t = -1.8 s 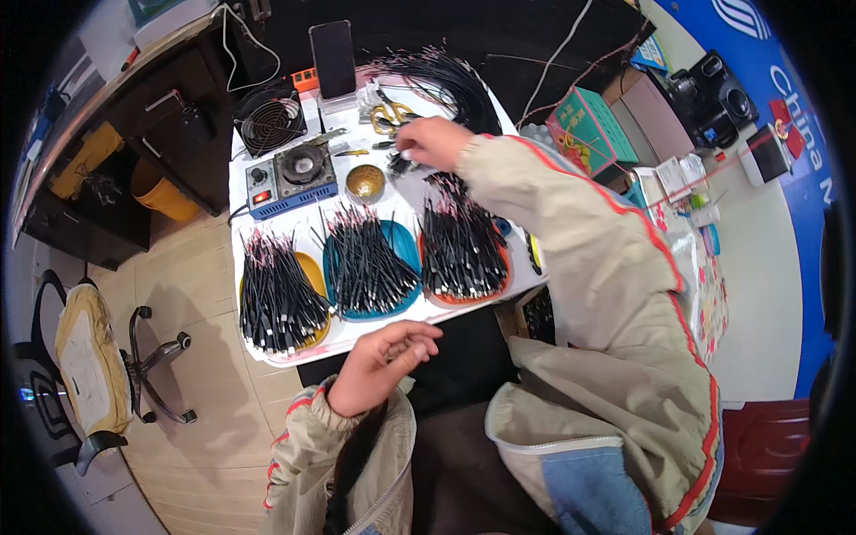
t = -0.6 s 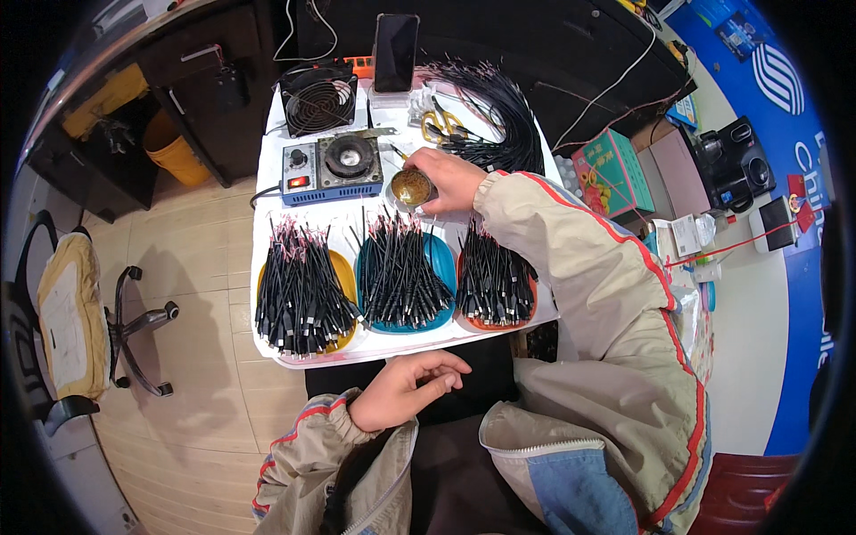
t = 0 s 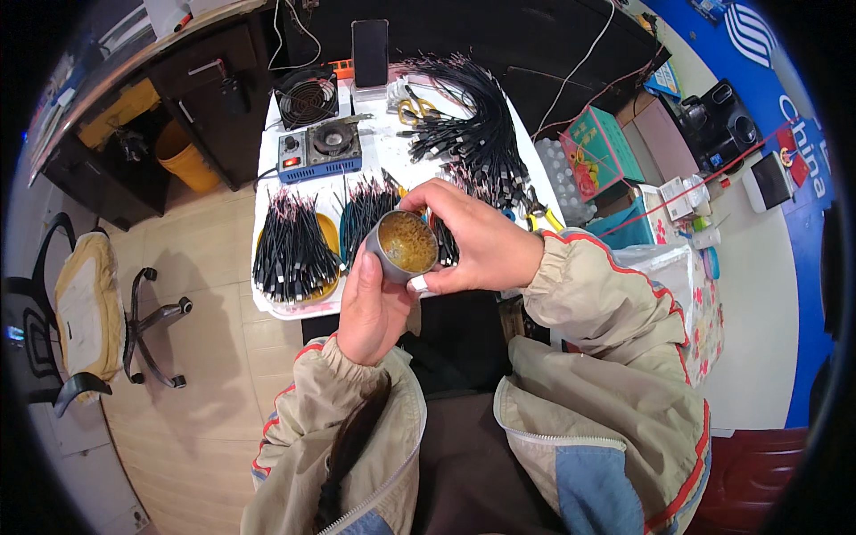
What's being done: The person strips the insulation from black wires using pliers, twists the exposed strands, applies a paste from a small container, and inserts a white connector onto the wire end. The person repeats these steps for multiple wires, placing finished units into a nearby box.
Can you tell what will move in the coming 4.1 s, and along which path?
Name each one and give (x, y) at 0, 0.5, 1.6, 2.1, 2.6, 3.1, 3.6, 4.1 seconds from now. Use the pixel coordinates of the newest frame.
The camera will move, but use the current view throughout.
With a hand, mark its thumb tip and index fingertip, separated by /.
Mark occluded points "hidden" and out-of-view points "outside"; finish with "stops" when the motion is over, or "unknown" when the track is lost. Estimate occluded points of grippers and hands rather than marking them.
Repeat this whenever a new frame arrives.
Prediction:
small metal tin of amber paste: (404, 245) (408, 286) (410, 297) (401, 292) stops
small yellow-handled blade tool: (393, 183) (442, 272) (432, 278) (436, 291) (424, 322) (416, 293) (419, 282) (416, 288)
left hand: (355, 252)/(400, 226) (353, 288)/(405, 262) (358, 291)/(409, 268) (347, 303)/(390, 257) (361, 327)/(377, 247) (344, 319)/(376, 253) (346, 324)/(375, 251) (331, 292)/(396, 274)
right hand: (425, 282)/(412, 209) (488, 276)/(471, 263) (475, 286)/(455, 274) (479, 296)/(469, 284) (460, 338)/(451, 327) (453, 299)/(441, 293) (462, 291)/(448, 280) (461, 287)/(445, 281)

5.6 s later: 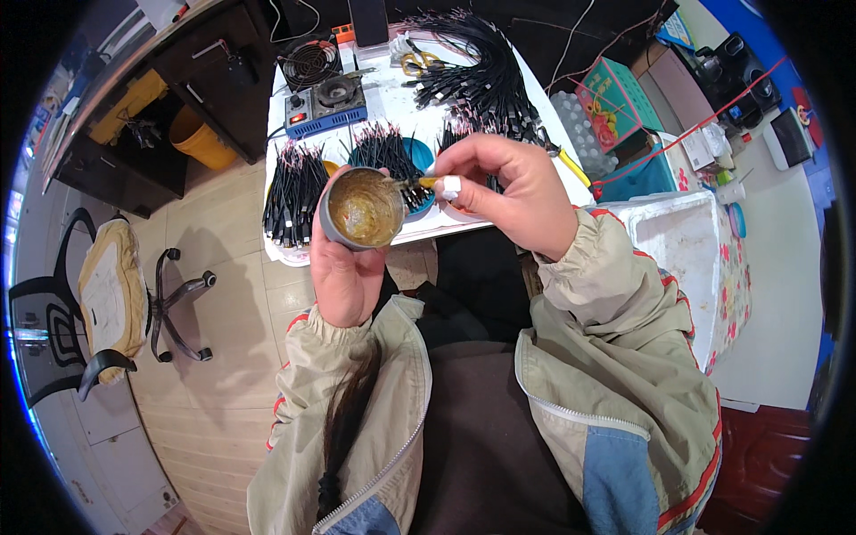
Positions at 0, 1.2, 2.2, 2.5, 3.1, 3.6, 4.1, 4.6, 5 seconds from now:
small metal tin of amber paste: (362, 209) (357, 208) (371, 218) (375, 226) (380, 229) (373, 223) (377, 230) (385, 240) (382, 233)
small yellow-handled blade tool: (419, 182) (405, 216) (412, 237) (415, 240) (412, 198) (401, 214) (380, 203) (377, 207) (401, 218)
left hand: (321, 243)/(346, 177) (349, 254)/(322, 184) (386, 272)/(324, 186) (390, 280)/(329, 190) (377, 277)/(348, 186) (343, 269)/(340, 184) (310, 244)/(378, 200) (308, 229)/(400, 215) (303, 233)/(385, 206)
right hand: (445, 187)/(439, 171) (423, 223)/(417, 218) (449, 227)/(431, 221) (441, 234)/(427, 226) (435, 205)/(435, 192) (449, 226)/(428, 216) (433, 209)/(401, 195) (425, 199)/(402, 190) (450, 217)/(430, 202)

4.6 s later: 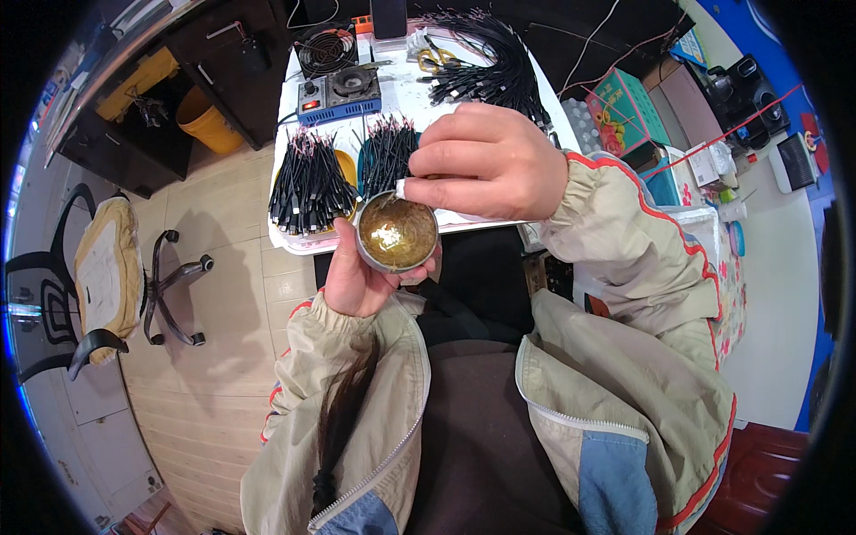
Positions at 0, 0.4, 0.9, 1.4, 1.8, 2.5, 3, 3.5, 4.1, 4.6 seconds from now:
small metal tin of amber paste: (396, 233) (393, 226) (379, 208) (357, 199) (355, 200) (359, 200) (351, 200) (352, 200) (339, 197) (371, 218)
small yellow-handled blade tool: (395, 198) (419, 210) (416, 220) (408, 177) (403, 203) (389, 192) (398, 208) (391, 203) (420, 208) (413, 214)
left hand: (318, 216)/(412, 208) (313, 219)/(397, 199) (354, 249)/(348, 174) (315, 233)/(357, 176) (343, 244)/(324, 180) (354, 245)/(314, 182) (338, 243)/(309, 184) (349, 244)/(310, 179) (341, 239)/(297, 177) (388, 268)/(330, 184)
right hand: (443, 193)/(423, 183) (467, 213)/(450, 196) (458, 229)/(446, 212) (430, 189)/(418, 179) (421, 215)/(412, 201) (440, 215)/(421, 192) (453, 222)/(429, 202) (416, 200)/(411, 208) (447, 208)/(448, 200) (439, 205)/(443, 205)

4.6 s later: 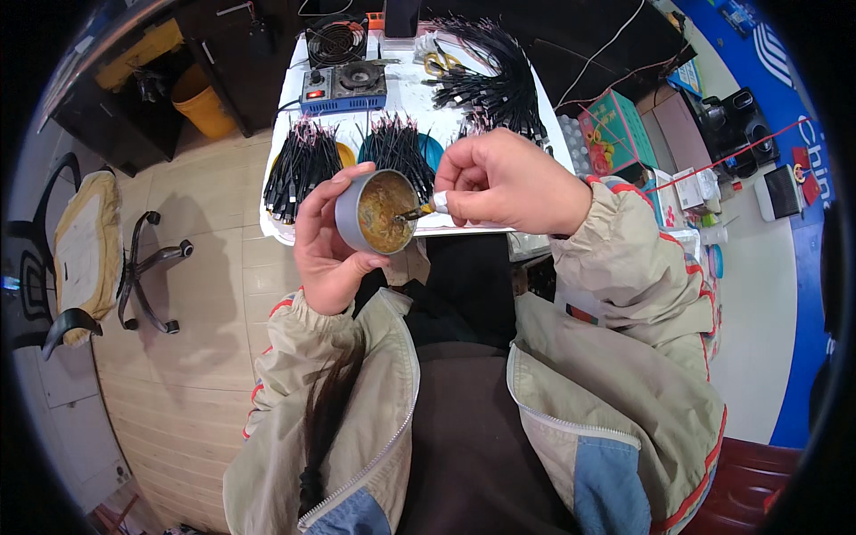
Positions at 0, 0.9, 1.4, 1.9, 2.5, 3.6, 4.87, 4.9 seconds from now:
small metal tin of amber paste: (379, 211) (386, 215) (389, 214) (359, 196) (360, 198) (353, 192) stops
small yellow-handled blade tool: (420, 211) (420, 224) (421, 169) (408, 175) (411, 194) (385, 237) (437, 156) (430, 157)
left hand: (392, 264)/(339, 174) (394, 264)/(356, 174) (367, 248)/(363, 173) (305, 214)/(361, 175) (319, 225)/(353, 175) (322, 224)/(349, 174) (326, 224)/(326, 166) (328, 225)/(326, 166)
right hand: (447, 205)/(450, 205) (448, 219)/(454, 222) (450, 168)/(447, 155) (429, 173)/(414, 174) (437, 208)/(433, 192) (407, 240)/(401, 235) (461, 169)/(453, 151) (460, 162)/(454, 147)

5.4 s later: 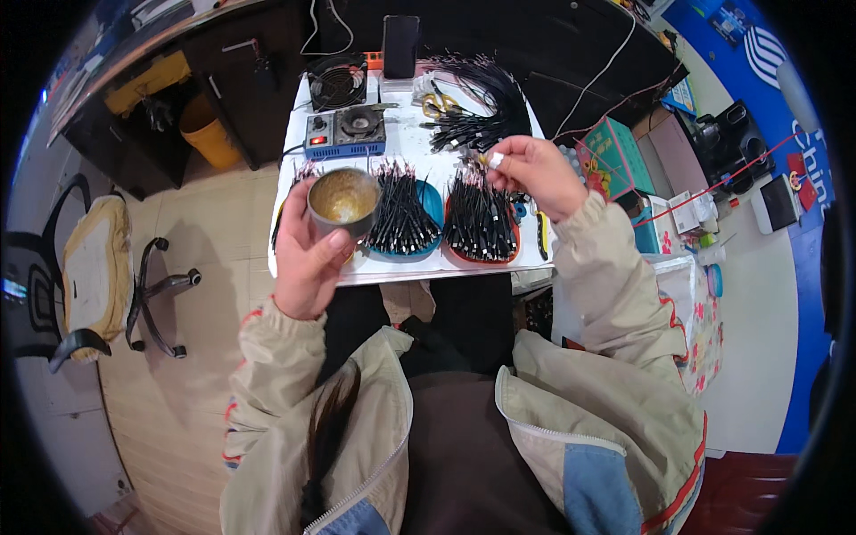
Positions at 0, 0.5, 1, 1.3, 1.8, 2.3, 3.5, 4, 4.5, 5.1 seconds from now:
small metal tin of amber paste: (344, 202) (433, 143) (403, 166) (403, 166) (403, 166) (402, 165) (415, 140) stops
small yellow-handled blade tool: (480, 158) (468, 124) (404, 123) stops
short black cable: hidden hidden hidden hidden hidden hidden hidden hidden (293, 189) (343, 231)
left hand: (341, 228)/(326, 176) (431, 165)/(426, 129) (375, 123)/(384, 106) (321, 239)/(318, 244) (376, 232)/(382, 228) (367, 235)/(372, 233) (291, 193)/(283, 197) (289, 190)/(276, 204) (294, 182)/(287, 188) (342, 210)/(354, 209)
right hand: (491, 158)/(486, 162) (466, 135)/(465, 136) (415, 131)/(415, 133) (422, 111)/(421, 121) (433, 166)/(409, 135) (414, 185)/(387, 139) (432, 140)/(446, 164) (434, 209)/(456, 237) (432, 231)/(442, 240) (427, 198)/(434, 202)

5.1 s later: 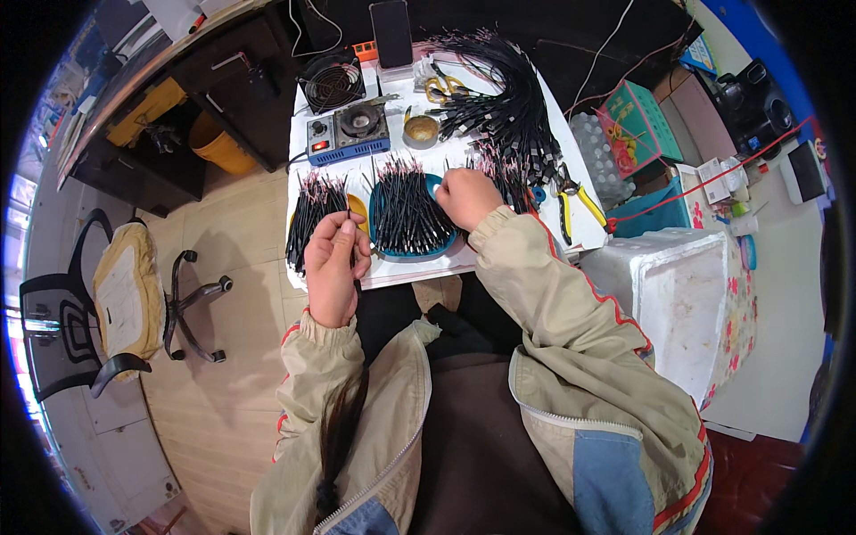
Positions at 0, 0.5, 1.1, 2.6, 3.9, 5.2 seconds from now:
short black cable: (352, 241) (354, 240) (353, 242) (433, 281) (445, 272) (430, 274)
short black cable: hidden hidden (386, 201) (444, 255) (449, 273) (432, 274)
left hand: (347, 220)/(360, 217) (350, 218)/(362, 214) (350, 222)/(360, 218) (438, 258)/(447, 249) (442, 279)/(449, 263) (420, 275)/(427, 263)
right hand: (440, 190)/(449, 193) (427, 191)/(433, 193) (388, 189)/(400, 188) (460, 246)/(456, 237) (451, 256)/(437, 247) (442, 273)/(441, 264)

